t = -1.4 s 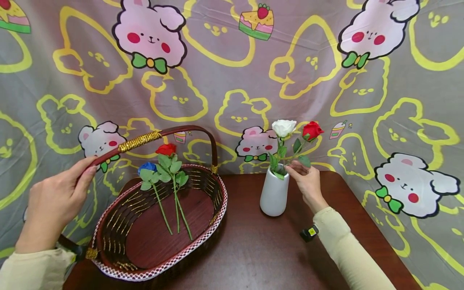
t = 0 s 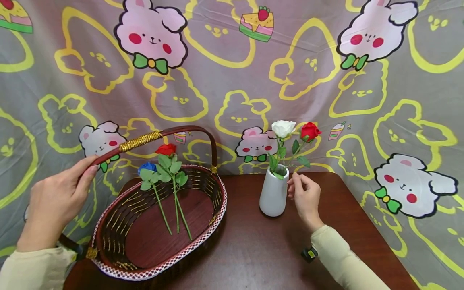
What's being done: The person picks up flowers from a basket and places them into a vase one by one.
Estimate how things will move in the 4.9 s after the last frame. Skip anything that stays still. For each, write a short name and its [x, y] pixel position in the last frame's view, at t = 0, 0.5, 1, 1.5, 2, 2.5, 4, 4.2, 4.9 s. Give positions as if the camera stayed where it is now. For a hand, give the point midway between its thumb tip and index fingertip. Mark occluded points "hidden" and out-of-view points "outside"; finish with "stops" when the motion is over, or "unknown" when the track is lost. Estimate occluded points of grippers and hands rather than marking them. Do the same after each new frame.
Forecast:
pale green rose: [176, 194] [176, 194] [176, 194] [176, 194] [176, 194] [175, 195] [176, 184] [175, 182] [182, 180]
large red rose: [173, 177] [173, 177] [173, 177] [173, 177] [173, 179] [173, 178] [171, 174] [163, 186] [160, 213]
right hand: [291, 179] [238, 194] [202, 185] [180, 185] [172, 192] [174, 196] [176, 193] [177, 192] [178, 185]

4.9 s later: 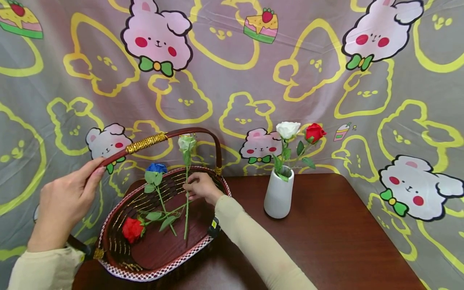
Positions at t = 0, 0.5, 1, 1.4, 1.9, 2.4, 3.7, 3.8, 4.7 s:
pale green rose: [187, 181] [184, 181] [183, 189] [180, 196] [179, 202] [187, 203] [240, 179] [245, 178] [272, 163]
right hand: [183, 186] [180, 186] [179, 191] [176, 200] [175, 209] [183, 210] [233, 191] [238, 189] [265, 177]

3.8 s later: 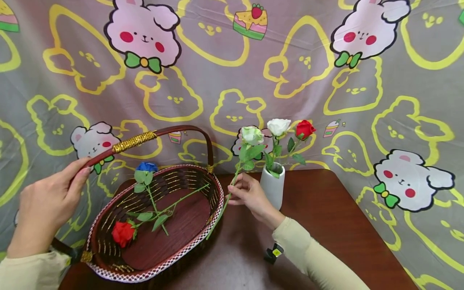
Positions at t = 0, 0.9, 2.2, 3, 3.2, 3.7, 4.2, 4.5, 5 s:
pale green rose: [236, 176] [263, 161] [326, 132] [334, 133] [333, 135] [323, 141] [311, 145] [307, 148] [303, 149]
right hand: [229, 187] [256, 175] [307, 145] [315, 143] [314, 145] [307, 149] [297, 155] [294, 157] [289, 160]

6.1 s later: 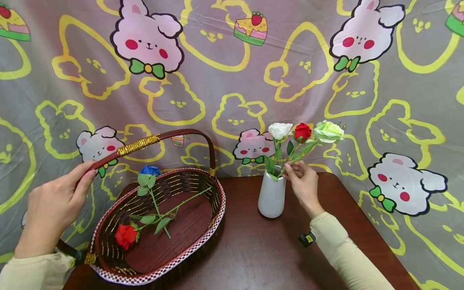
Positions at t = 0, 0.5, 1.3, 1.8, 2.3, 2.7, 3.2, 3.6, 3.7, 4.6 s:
pale green rose: [299, 154] [299, 155] [290, 161] stops
right hand: [287, 165] [288, 166] [289, 173] [288, 177] [257, 191] [222, 197] [189, 197] [173, 204] [171, 207] [184, 214]

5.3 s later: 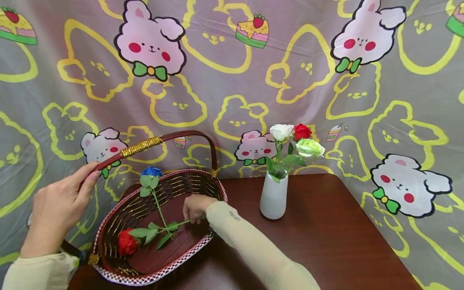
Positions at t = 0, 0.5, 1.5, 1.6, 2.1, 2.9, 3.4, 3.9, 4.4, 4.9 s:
large red rose: [165, 229] [157, 207] [167, 196] [170, 194] [181, 200] [203, 194] [219, 183] [222, 183] [226, 179] [232, 177]
right hand: [190, 222] [185, 209] [192, 210] [195, 211] [205, 221] [218, 222] [222, 214] [221, 206] [224, 202] [227, 197]

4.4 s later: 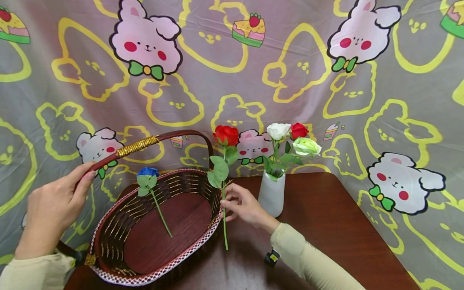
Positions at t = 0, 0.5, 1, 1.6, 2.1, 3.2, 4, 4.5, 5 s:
large red rose: [223, 179] [228, 176] [236, 174] [248, 168] [267, 164] [331, 150] [337, 155] [332, 159] [324, 162]
right hand: [221, 201] [225, 197] [229, 196] [239, 190] [252, 183] [297, 162] [305, 159] [302, 163] [296, 166]

